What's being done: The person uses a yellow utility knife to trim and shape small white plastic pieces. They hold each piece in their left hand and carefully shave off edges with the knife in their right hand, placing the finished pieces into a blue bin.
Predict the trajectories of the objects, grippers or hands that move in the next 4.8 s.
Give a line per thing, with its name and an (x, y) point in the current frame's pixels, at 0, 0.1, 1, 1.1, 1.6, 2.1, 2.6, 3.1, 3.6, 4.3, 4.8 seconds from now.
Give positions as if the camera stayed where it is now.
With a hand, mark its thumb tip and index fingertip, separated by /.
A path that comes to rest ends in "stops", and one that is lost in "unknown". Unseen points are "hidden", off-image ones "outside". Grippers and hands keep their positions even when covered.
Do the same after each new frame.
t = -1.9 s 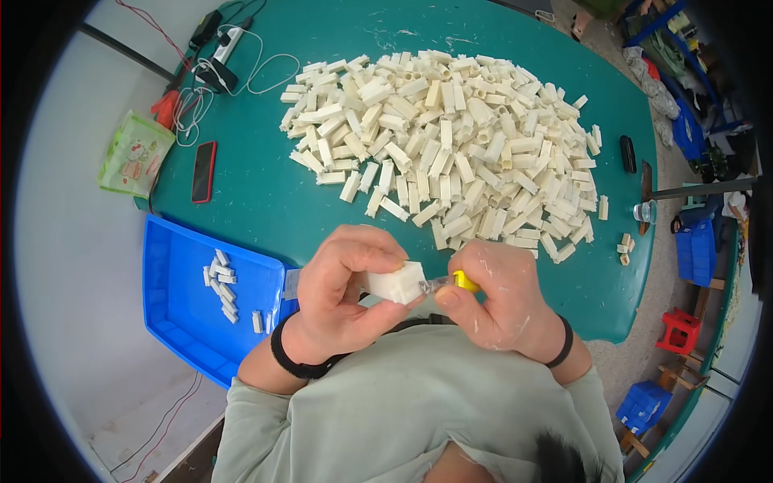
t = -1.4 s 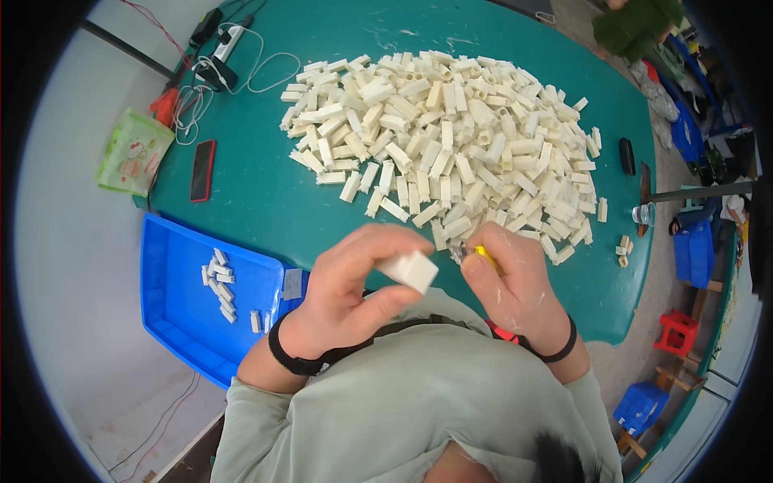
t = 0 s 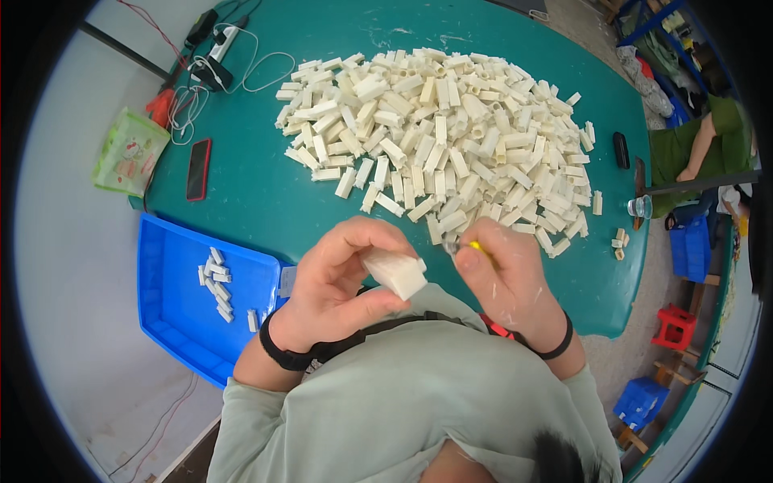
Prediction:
yellow utility knife: (471, 245) (468, 256) (461, 245) (467, 247) (484, 254) (469, 255) (454, 250) (459, 242) hidden hidden (457, 222)
white plastic piece: (395, 272) (391, 264) (391, 259) (380, 241) (421, 252) (401, 211) (428, 198) (425, 200) hidden hidden hidden
white plastic piece: (370, 198) (370, 198) (370, 198) (370, 198) (370, 198) (370, 198) (370, 198) (370, 198) (369, 199) (368, 199) (398, 228)
left hand: (408, 306)/(393, 250) (405, 292)/(390, 247) (401, 263)/(387, 256) (393, 254)/(380, 234) (420, 280)/(418, 208) (396, 238)/(375, 211) (413, 247)/(404, 235) (410, 244)/(401, 239) (235, 249)/(225, 243) (371, 199)/(364, 189) (391, 234)/(403, 193)
right hand: (453, 254)/(470, 258) (449, 265)/(465, 270) (436, 249)/(458, 258) (436, 254)/(454, 256) (440, 260)/(452, 247) (447, 266)/(456, 259) (438, 260)/(448, 262) (434, 253)/(455, 253) (487, 223)/(480, 232) (488, 196)/(485, 214) (438, 226)/(444, 231)

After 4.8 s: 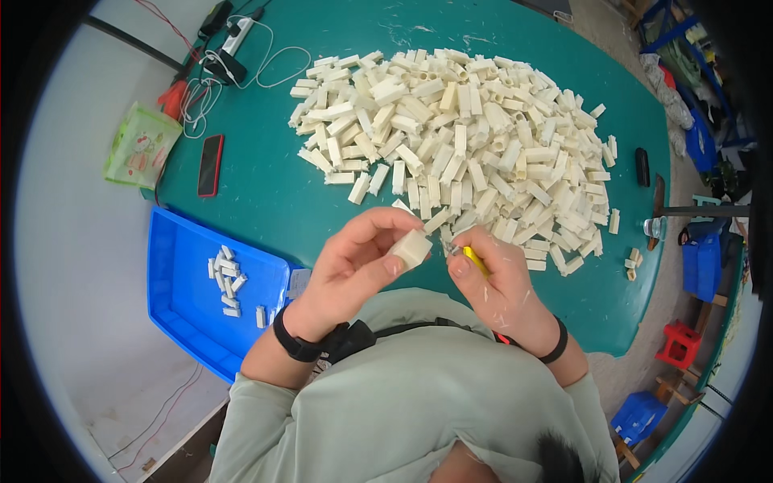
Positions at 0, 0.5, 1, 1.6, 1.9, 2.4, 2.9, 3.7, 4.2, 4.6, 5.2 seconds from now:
yellow utility knife: (470, 255) (471, 280) (465, 284) (467, 287) (466, 291) (464, 295) (467, 307) (478, 307) (469, 326) (470, 327) (482, 303)
white plastic piece: (409, 250) (408, 265) (408, 275) (398, 271) (400, 276) (404, 290) (405, 294) (406, 298) (405, 310) (404, 311) (414, 314)
left hand: (401, 265)/(416, 223) (425, 293)/(413, 239) (433, 290)/(424, 257) (423, 289)/(398, 255) (426, 294)/(401, 260) (429, 309)/(409, 276) (432, 316)/(409, 281) (429, 345)/(419, 283) (422, 335)/(411, 302) (422, 336)/(402, 307) (422, 340)/(419, 304)
right hand: (449, 261)/(456, 261) (448, 290)/(464, 286) (439, 297)/(465, 289) (439, 300)/(466, 289) (438, 301)/(466, 293) (438, 307)/(467, 298) (440, 323)/(471, 311) (454, 322)/(473, 312) (438, 342)/(469, 328) (438, 340)/(472, 330) (453, 319)/(481, 311)

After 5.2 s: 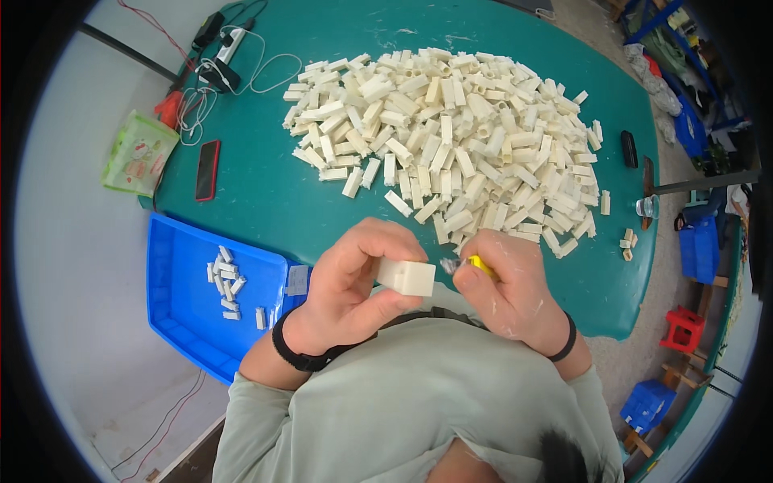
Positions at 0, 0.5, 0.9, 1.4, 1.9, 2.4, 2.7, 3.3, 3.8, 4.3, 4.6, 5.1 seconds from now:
yellow utility knife: (473, 262) (461, 274) (472, 254) (439, 266) (453, 263) (468, 251) (488, 240) (445, 254) (448, 246) (442, 240) (449, 228) (456, 213)
white plastic piece: (407, 277) (408, 266) (405, 255) (394, 222) (399, 245) (397, 223) (415, 210) (415, 192) (406, 187) (392, 189) (254, 237) (183, 254)
left hand: (416, 297)/(410, 258) (421, 301)/(409, 255) (418, 282)/(412, 240) (392, 244)/(374, 184) (401, 281)/(402, 204) (428, 263)/(403, 200) (410, 246)/(396, 224) (402, 255)/(396, 239) (406, 253)/(392, 241) (394, 253)/(380, 238) (257, 243)/(248, 237) (374, 178)/(371, 169)
right hand: (446, 276)/(474, 273) (432, 288)/(468, 277) (442, 267)/(471, 260) (411, 289)/(425, 259) (420, 288)/(439, 258) (425, 280)/(436, 236) (438, 252)/(453, 204) (425, 265)/(439, 259) (424, 256)/(441, 249) (420, 250)/(435, 244) (478, 216)/(475, 225) (481, 189)/(479, 205)

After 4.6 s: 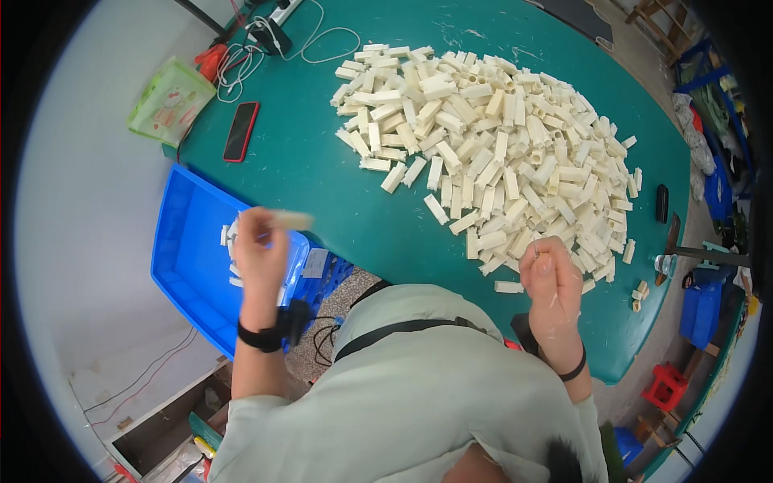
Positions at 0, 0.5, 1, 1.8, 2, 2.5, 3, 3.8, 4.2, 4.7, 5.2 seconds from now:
yellow utility knife: (501, 263) (508, 247) (515, 233) (495, 288) (498, 288) (499, 292) (519, 277) (498, 299) (511, 279) (501, 292) (510, 270)
white plastic piece: (287, 221) (201, 225) stops
white plastic piece: (413, 171) (424, 182) (438, 197) (445, 265) (452, 269) (464, 286) (484, 301) (477, 297) (473, 318) (471, 312) (489, 329)
left hand: (287, 225)/(278, 218) (415, 178)/(414, 168) (434, 208)/(437, 173) (450, 281)/(447, 239) (455, 279)/(444, 243) (458, 293)/(450, 261) (468, 316)/(475, 277) (461, 312)/(455, 265) (450, 335)/(452, 292) (448, 305)/(448, 273) (454, 302)/(454, 296)
right hand: (530, 256)/(521, 260) (534, 226)/(526, 238) (506, 235)/(503, 242) (474, 295)/(488, 291) (475, 293)/(491, 291) (474, 299)/(497, 295) (498, 282)/(509, 287) (471, 309)/(496, 303) (485, 283)/(508, 281) (483, 298)/(494, 303) (487, 267)/(506, 281)

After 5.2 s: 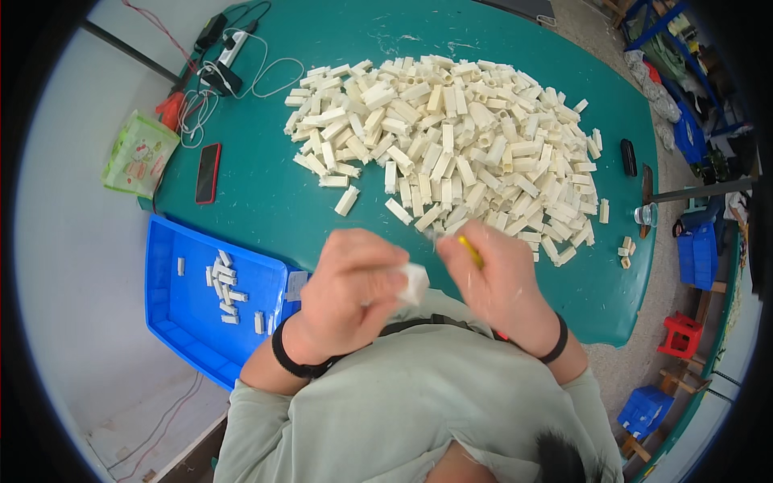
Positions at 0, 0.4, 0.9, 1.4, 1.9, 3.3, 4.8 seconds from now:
yellow utility knife: (464, 246) (461, 264) (473, 269) (449, 264) (455, 255) (464, 227) (456, 247)
white plastic piece: (409, 284) (384, 229) (419, 273) (423, 214) (418, 213) (178, 292) (178, 292)
white plastic piece: (347, 200) (347, 200) (347, 200) (347, 200) (347, 200) (405, 230) (446, 199)
left hand: (412, 286)/(402, 275) (374, 239)/(350, 197) (411, 293)/(411, 233) (403, 258)/(394, 245) (402, 258)/(397, 252) (404, 236)/(399, 184) (414, 245)/(411, 224)
right hand: (438, 246)/(465, 258) (428, 269)/(443, 262) (434, 276)/(447, 264) (430, 276)/(445, 274) (429, 266)/(449, 265) (439, 236)/(450, 234) (434, 258)/(450, 253)

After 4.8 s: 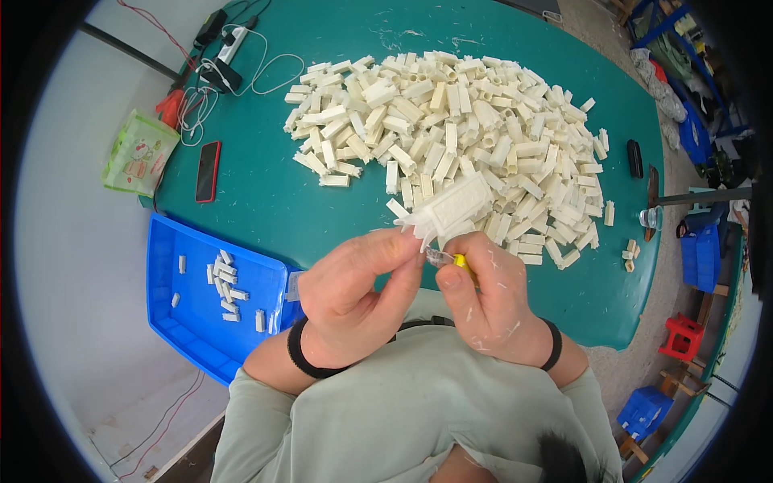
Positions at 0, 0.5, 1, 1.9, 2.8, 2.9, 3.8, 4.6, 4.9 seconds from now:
yellow utility knife: (457, 260) (462, 261) (489, 262) (463, 276) (466, 276) (480, 245) (457, 284) (480, 240) (460, 266)
white plastic piece: (448, 209) (438, 205) (428, 241) (396, 262) (406, 280) (441, 329) (396, 265) (396, 300) (381, 267)
left hand: (413, 256)/(410, 237) (408, 256)/(402, 239) (405, 255)/(404, 206) (416, 277)/(382, 246) (424, 307)/(411, 279) (440, 328)/(439, 298) (403, 293)/(397, 247) (400, 324)/(407, 276) (398, 295)/(391, 250)
right hand: (434, 272)/(450, 265) (438, 269)/(454, 255) (446, 268)/(463, 234) (438, 285)/(462, 281) (439, 278)/(470, 275) (450, 256)/(476, 260) (428, 299)/(457, 286) (452, 250)/(472, 256) (439, 274)/(458, 280)

